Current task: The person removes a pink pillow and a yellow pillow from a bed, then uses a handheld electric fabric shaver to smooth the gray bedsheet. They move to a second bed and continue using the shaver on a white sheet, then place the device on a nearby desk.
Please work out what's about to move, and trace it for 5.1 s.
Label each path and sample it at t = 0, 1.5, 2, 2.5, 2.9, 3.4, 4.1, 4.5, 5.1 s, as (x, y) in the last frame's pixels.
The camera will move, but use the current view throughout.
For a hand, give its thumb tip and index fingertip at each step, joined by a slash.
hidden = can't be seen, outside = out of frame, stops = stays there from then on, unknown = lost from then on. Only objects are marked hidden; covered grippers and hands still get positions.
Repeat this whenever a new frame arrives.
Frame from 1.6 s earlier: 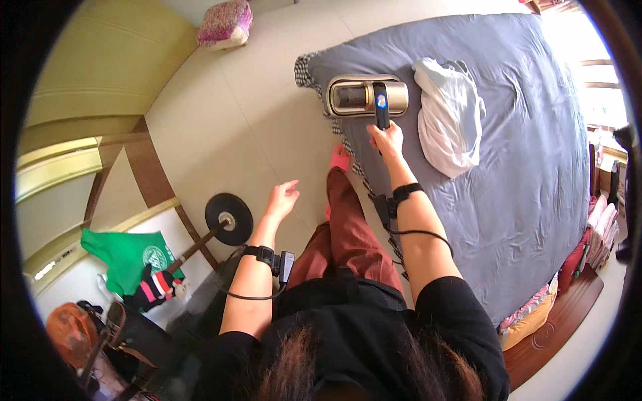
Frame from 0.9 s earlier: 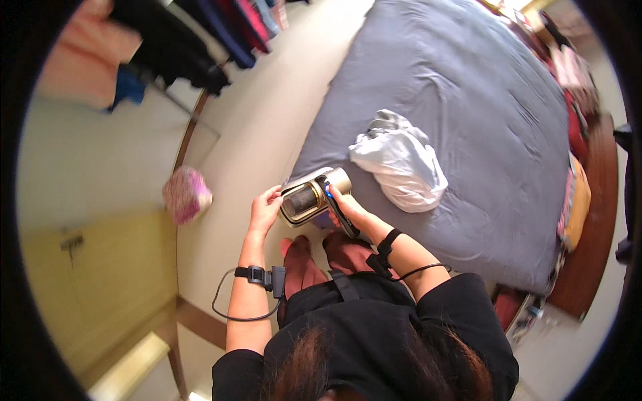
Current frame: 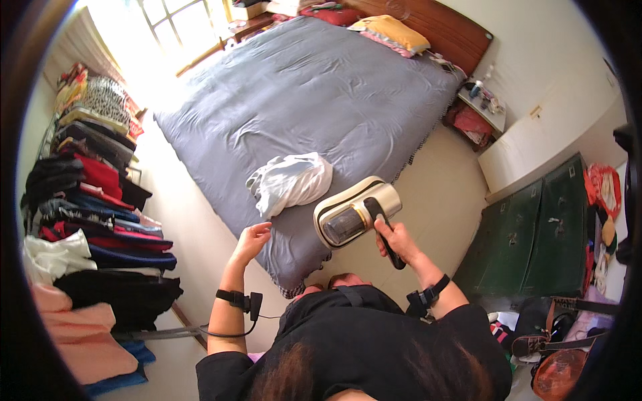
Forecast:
gold handheld fabric cleaner with black handle: (358, 214) outside outside hidden hidden outside hidden hidden hidden
left hand: (271, 232)/(272, 222) (456, 388)/(459, 385) outside outside outside outside outside unknown
right hand: (377, 221)/(381, 240) outside outside outside unknown

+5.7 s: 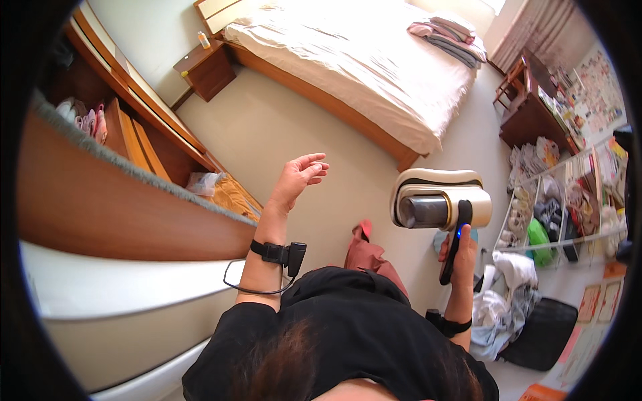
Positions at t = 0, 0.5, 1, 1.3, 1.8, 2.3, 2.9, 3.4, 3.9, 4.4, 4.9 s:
gold handheld fabric cleaner with black handle: (441, 204) (383, 89) (337, 56) (341, 47) (322, 38) (308, 8) (285, 35) (291, 16) (285, 32) (302, 20) (312, 46)
left hand: (318, 167)/(323, 159) (268, 120)/(269, 116) (239, 91)/(241, 90) (239, 58)/(242, 58) (247, 38)/(249, 40) (270, 48)/(262, 46) (278, 60)/(259, 52) (281, 62)/(261, 56) (279, 65)/(259, 56) (279, 63)/(258, 55) (268, 62)/(248, 52)
right hand: (470, 227)/(447, 244) (408, 89)/(404, 114) (350, 68)/(354, 69) (352, 57)/(357, 60) (335, 41)/(339, 42) (315, 4)/(319, 6) (280, 41)/(284, 41) (286, 21)/(291, 23) (280, 38)/(286, 38) (300, 26)/(303, 27) (305, 51)/(308, 53)

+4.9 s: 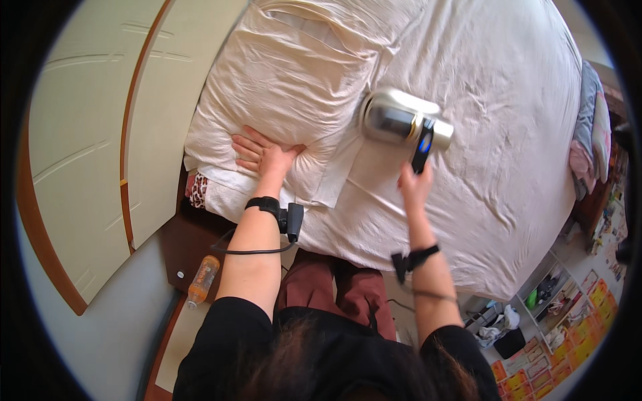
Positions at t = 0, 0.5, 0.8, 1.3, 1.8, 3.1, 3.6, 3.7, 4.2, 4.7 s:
gold handheld fabric cleaner with black handle: (407, 121) (382, 130) (392, 175) (419, 82) (406, 17) (455, 130) (399, 213) (383, 199) (301, 165) (423, 196)
left hand: (306, 146)/(241, 129) (270, 121)/(214, 107) (334, 103)/(316, 63) (320, 123)/(300, 105) (315, 136)/(290, 118) (314, 192)/(310, 150) (306, 210)/(280, 185) (295, 210)/(282, 189) (269, 201)/(267, 187) (351, 146)/(353, 127)
right hand: (407, 160)/(411, 162) (384, 176)/(396, 164) (400, 214)/(409, 206) (422, 125)/(428, 118) (405, 59)/(418, 49) (448, 169)/(449, 165) (412, 253)/(416, 239) (405, 237)/(407, 222) (329, 190)/(332, 171) (438, 231)/(441, 220)

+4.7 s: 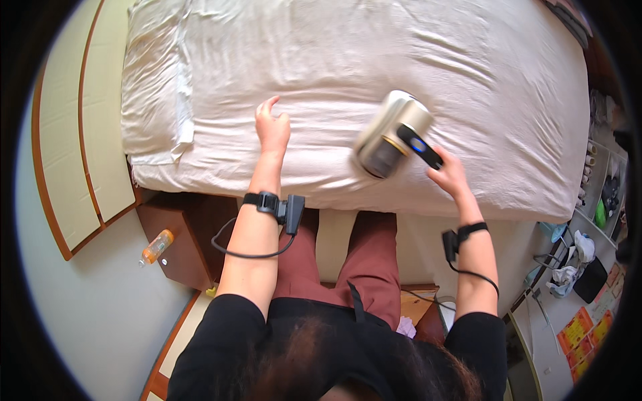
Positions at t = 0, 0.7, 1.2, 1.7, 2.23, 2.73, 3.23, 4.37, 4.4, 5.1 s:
gold handheld fabric cleaner with black handle: (394, 135) (389, 58) outside outside outside (368, 9) outside (434, 141) (436, 155) (477, 62)
left hand: (281, 114)/(277, 97) (325, 117)/(292, 99) (345, 129)/(307, 126) (338, 138)/(309, 134) (331, 120)/(303, 119) (314, 133)/(289, 128) (335, 138)/(305, 136) (300, 107)/(276, 88) (310, 105)/(283, 86) (388, 167)/(357, 145)
right hand: (431, 169)/(431, 155) (427, 92)/(427, 82) (379, 1)/(386, 1) outside outside (393, 36)/(397, 23) outside (441, 180)/(449, 169) (442, 194)/(449, 184) (488, 111)/(490, 112)

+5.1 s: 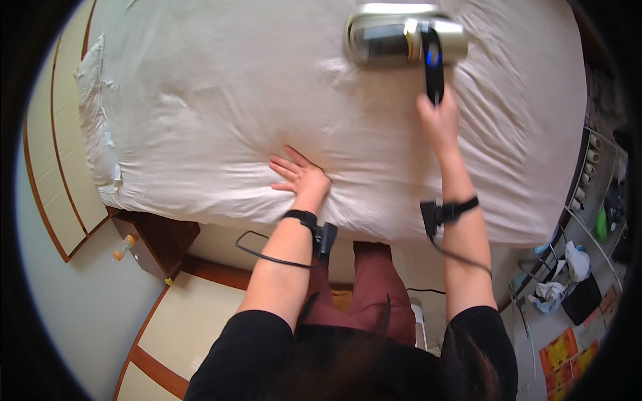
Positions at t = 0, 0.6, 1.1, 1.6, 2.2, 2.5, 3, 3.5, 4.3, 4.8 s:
gold handheld fabric cleaner with black handle: (407, 39) (388, 71) (473, 168) (432, 112) (508, 143) (500, 130) (452, 72) (473, 94) (449, 7) outside
left hand: (322, 167)/(284, 148) (321, 160)/(291, 130) (365, 196)/(353, 173) (398, 183)/(374, 165) (461, 196)/(438, 186) (469, 201)/(448, 190) (478, 211)/(461, 201) (505, 166)/(478, 184) (483, 102)/(460, 129) (487, 106)/(473, 142)
right hand: (425, 99)/(431, 100) (408, 121)/(415, 116) (492, 201)/(494, 190) (466, 141)/(464, 127) (532, 172)/(531, 165) (528, 159)/(527, 149) (496, 83)/(494, 72) (514, 92)/(512, 83) (496, 10)/(497, 4) outside

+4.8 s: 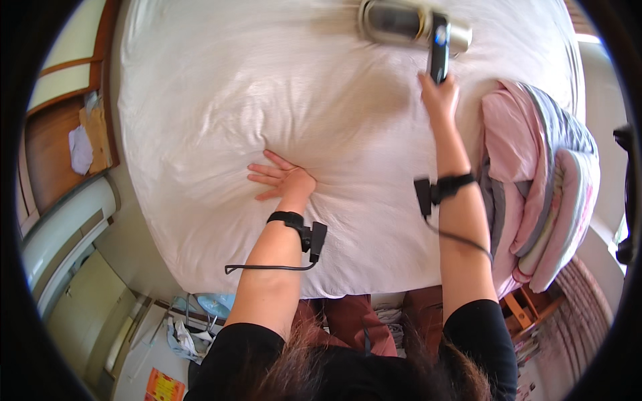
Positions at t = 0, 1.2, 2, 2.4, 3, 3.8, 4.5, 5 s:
gold handheld fabric cleaner with black handle: (415, 26) (409, 191) (382, 185) (373, 228) (521, 129) (513, 149) (523, 162) (537, 55)
left hand: (307, 163)/(262, 153) (309, 234)/(285, 214) (319, 232)/(303, 210) (411, 172)/(401, 122) (525, 148)/(522, 110) (518, 160)/(505, 138) (517, 169)/(501, 159) (521, 104)/(504, 90)
right hand: (421, 82)/(430, 89) (434, 222)/(439, 213) (397, 216)/(403, 209) (394, 247)/(395, 237) (511, 170)/(512, 161) (520, 176)/(522, 168) (534, 169)/(533, 167) (557, 76)/(556, 74)

